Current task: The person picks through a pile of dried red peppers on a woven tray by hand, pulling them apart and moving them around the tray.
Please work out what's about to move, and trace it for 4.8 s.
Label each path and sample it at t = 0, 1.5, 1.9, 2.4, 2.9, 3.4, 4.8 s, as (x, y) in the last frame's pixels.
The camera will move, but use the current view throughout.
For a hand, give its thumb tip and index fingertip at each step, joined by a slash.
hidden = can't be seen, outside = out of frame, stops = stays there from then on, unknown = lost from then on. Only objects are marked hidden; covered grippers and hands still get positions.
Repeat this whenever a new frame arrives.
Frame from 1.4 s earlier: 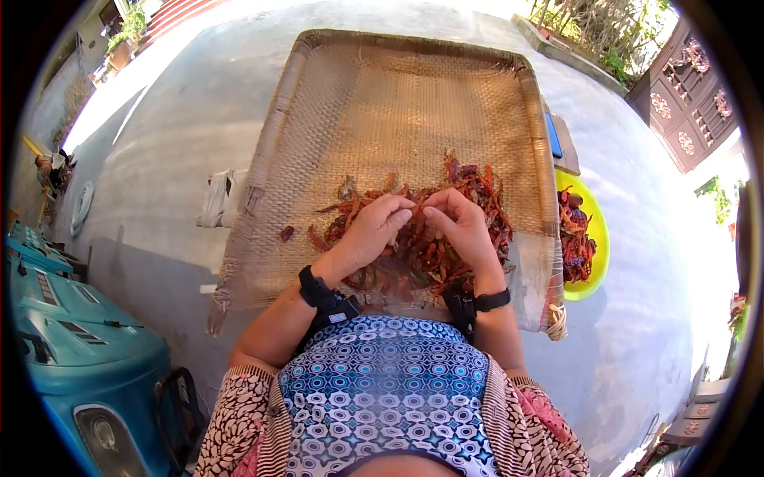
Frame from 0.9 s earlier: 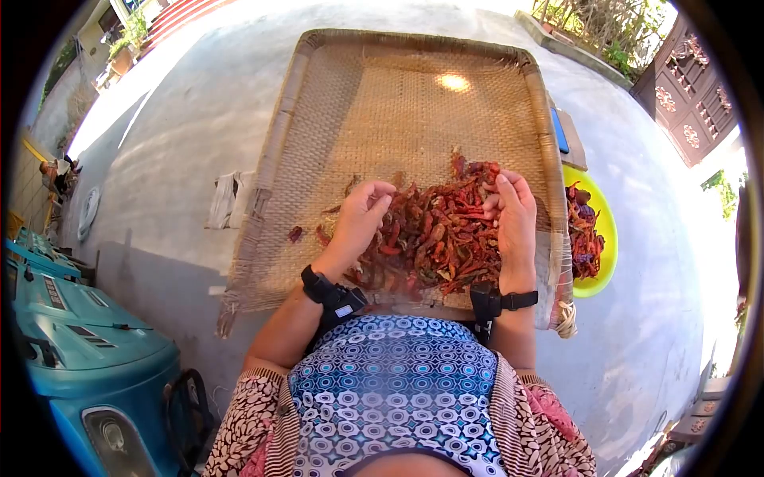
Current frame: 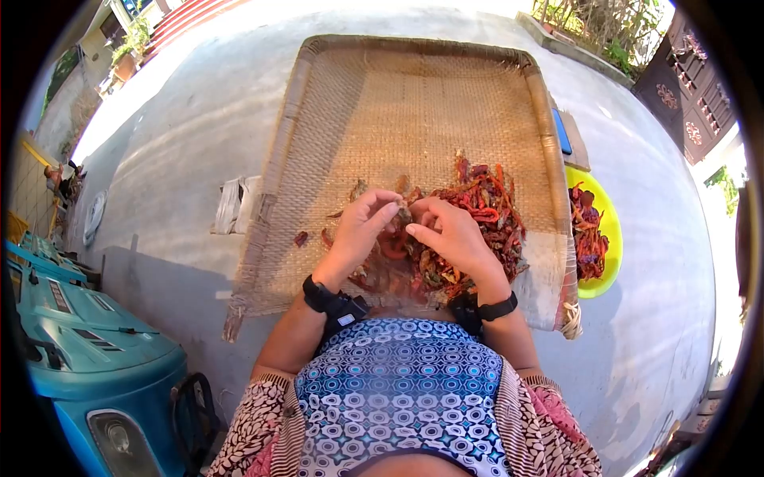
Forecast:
dark red dried pepper: hidden hidden hidden (409, 219) (559, 173) hidden hidden
left hand: (395, 207)/(399, 203) (393, 220)/(401, 211) (396, 223)/(401, 214) (398, 221)/(400, 215) (404, 233)/(400, 225) (408, 232)/(408, 208) (400, 221)/(401, 209)
right hand: (413, 229)/(419, 211) (490, 182)/(488, 184) (535, 184)/(525, 179) (423, 218)/(421, 223) (565, 187)/(552, 182) (414, 226)/(413, 224) (517, 194)/(507, 193)

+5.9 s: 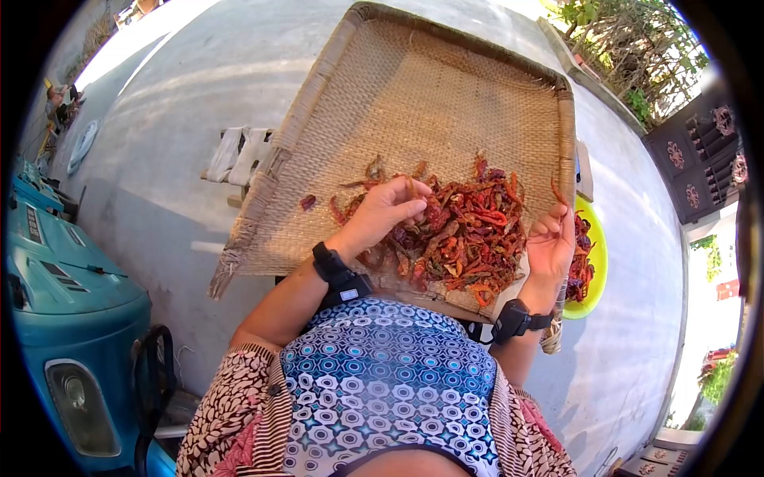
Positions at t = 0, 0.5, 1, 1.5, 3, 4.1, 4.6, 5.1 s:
dark red dried pepper: hidden (432, 215) (576, 210) hidden hidden hidden hidden hidden
curved orange dried pepper: hidden hidden hidden hidden hidden hidden (467, 191) (564, 225)
left hand: (424, 205)/(429, 197) (426, 204)/(427, 198) (415, 191)/(431, 193) (427, 206)/(441, 213) (424, 222)/(422, 220) (390, 200)/(384, 199) (396, 204)/(395, 200) (392, 216)/(391, 208)
right hand: (576, 214)/(566, 203) (442, 219)/(439, 214) (579, 215)/(565, 205) (454, 208)/(445, 209) (427, 237)/(428, 239) (465, 208)/(458, 199) (474, 207)/(466, 211) (534, 207)/(524, 198)

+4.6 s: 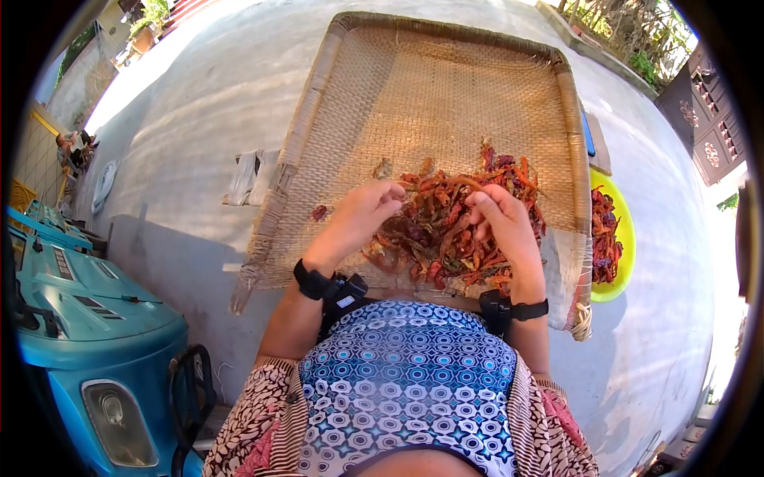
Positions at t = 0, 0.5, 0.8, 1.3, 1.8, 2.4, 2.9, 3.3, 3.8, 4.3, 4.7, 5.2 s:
curved orange dried pepper: (466, 182) (574, 203) (557, 222) hidden hidden hidden hidden hidden hidden hidden hidden hidden
thin brown dried pepper: hidden hidden (429, 221) (554, 164) hidden hidden hidden hidden hidden hidden hidden hidden
thin dried red pepper: hidden hidden hidden hidden hidden (542, 226) (561, 198) hidden hidden hidden hidden hidden
left hand: (400, 205)/(399, 201) (400, 218)/(397, 210) (418, 222)/(416, 214) (373, 205)/(381, 195) (391, 211)/(387, 203) (389, 182)/(382, 174) (397, 182)/(394, 190) (414, 192)/(411, 195) (431, 243)/(434, 224) (413, 301)/(435, 285) (408, 272)/(418, 262) (405, 236)/(400, 228)
right hand: (478, 197)/(471, 203) (541, 188)/(530, 180) (438, 224)/(434, 221) (572, 185)/(558, 185) (558, 232)/(563, 228) (542, 241)/(547, 240) (558, 212)/(563, 210) (581, 208)/(575, 200) (514, 205)/(508, 207) (590, 218)/(584, 210) (533, 251)/(537, 263) (479, 236)/(484, 219)

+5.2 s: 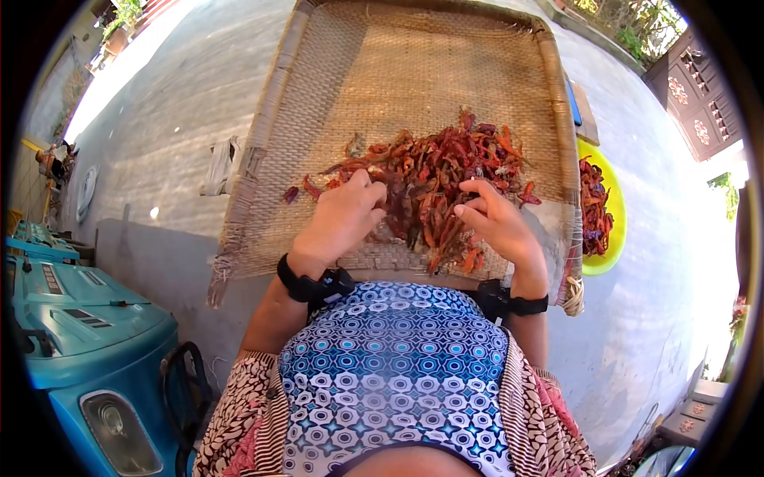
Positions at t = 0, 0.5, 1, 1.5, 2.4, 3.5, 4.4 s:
dark red dried pepper: hidden (418, 203) (530, 153) hidden hidden hidden hidden
dried red pepper: hidden hidden hidden hidden (433, 265) (564, 171) hidden
left hand: (380, 213)/(375, 204) (403, 205)/(405, 210) (388, 196)/(389, 186) (417, 224)/(422, 213) (426, 274)/(446, 264) (405, 180)/(414, 179) (388, 165)/(403, 160)
right hand: (460, 209)/(465, 191) (427, 212)/(421, 192) (528, 166)/(514, 168) (516, 179)/(505, 172) (592, 177)/(574, 171) (570, 173)/(562, 166) (540, 171)/(534, 170)

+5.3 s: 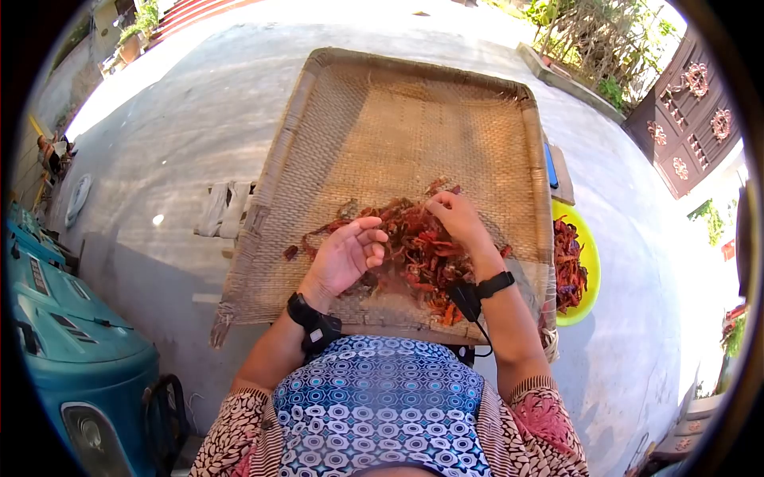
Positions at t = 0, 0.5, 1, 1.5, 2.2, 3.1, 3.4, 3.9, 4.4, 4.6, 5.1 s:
slender red dried pepper: hidden hidden hidden (391, 242) (567, 209) hidden hidden hidden hidden hidden hidden
long dried red pepper: hidden hidden hidden hidden hidden hidden hidden hidden (441, 226) (554, 206) hidden
left hand: (354, 223)/(378, 221) (381, 244)/(384, 234) (380, 240)/(382, 238) (378, 239)/(380, 240) (368, 231)/(377, 228) (388, 247)/(391, 234) (400, 256)/(402, 250) (383, 237)/(386, 236) (387, 234)/(390, 221) (411, 264)/(410, 247) (398, 246)/(393, 246)
right hand: (429, 198)/(430, 205) (428, 199)/(406, 205) (418, 237)/(416, 225) (397, 247)/(398, 239) (561, 222)/(549, 217) (491, 224)/(481, 218) (561, 239)/(551, 226) (433, 252)/(434, 232) (451, 246)/(449, 238) (550, 227)/(535, 221) (450, 257)/(451, 245)

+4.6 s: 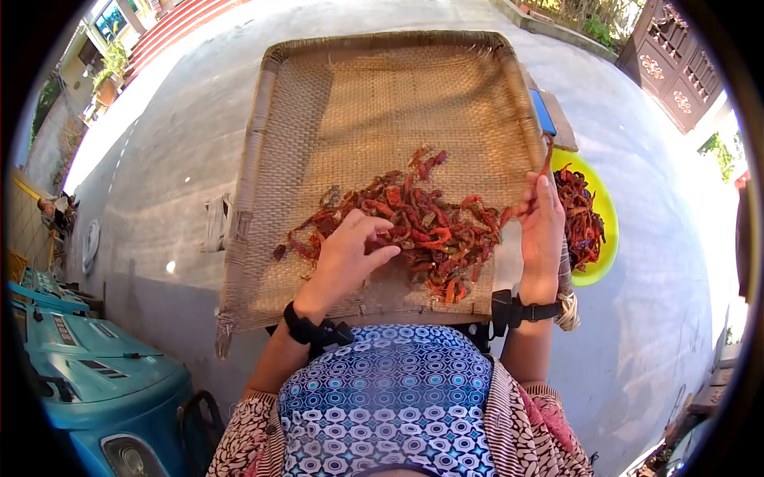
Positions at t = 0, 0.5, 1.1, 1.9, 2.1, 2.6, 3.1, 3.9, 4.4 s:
curved dried red pepper: hidden hidden hidden (407, 216) (476, 180) hidden hidden hidden hidden
thin dried red pepper: hidden hidden hidden hidden hidden hidden (401, 217) (475, 173) hidden
left hand: (394, 247)/(391, 229) (377, 230)/(373, 231) (363, 213)/(364, 201) (393, 219)/(390, 207) (397, 236)/(394, 225) (394, 222)/(391, 218) (383, 220)/(382, 214) (395, 237)/(396, 218) (405, 236)/(406, 222)
right hand: (547, 181)/(529, 176) (434, 233)/(434, 219) (530, 192)/(526, 187) (422, 219)/(422, 230) (497, 189)/(482, 198) (437, 239)/(443, 229) (423, 229)/(419, 217) (484, 196)/(479, 191) (434, 228)/(434, 219)

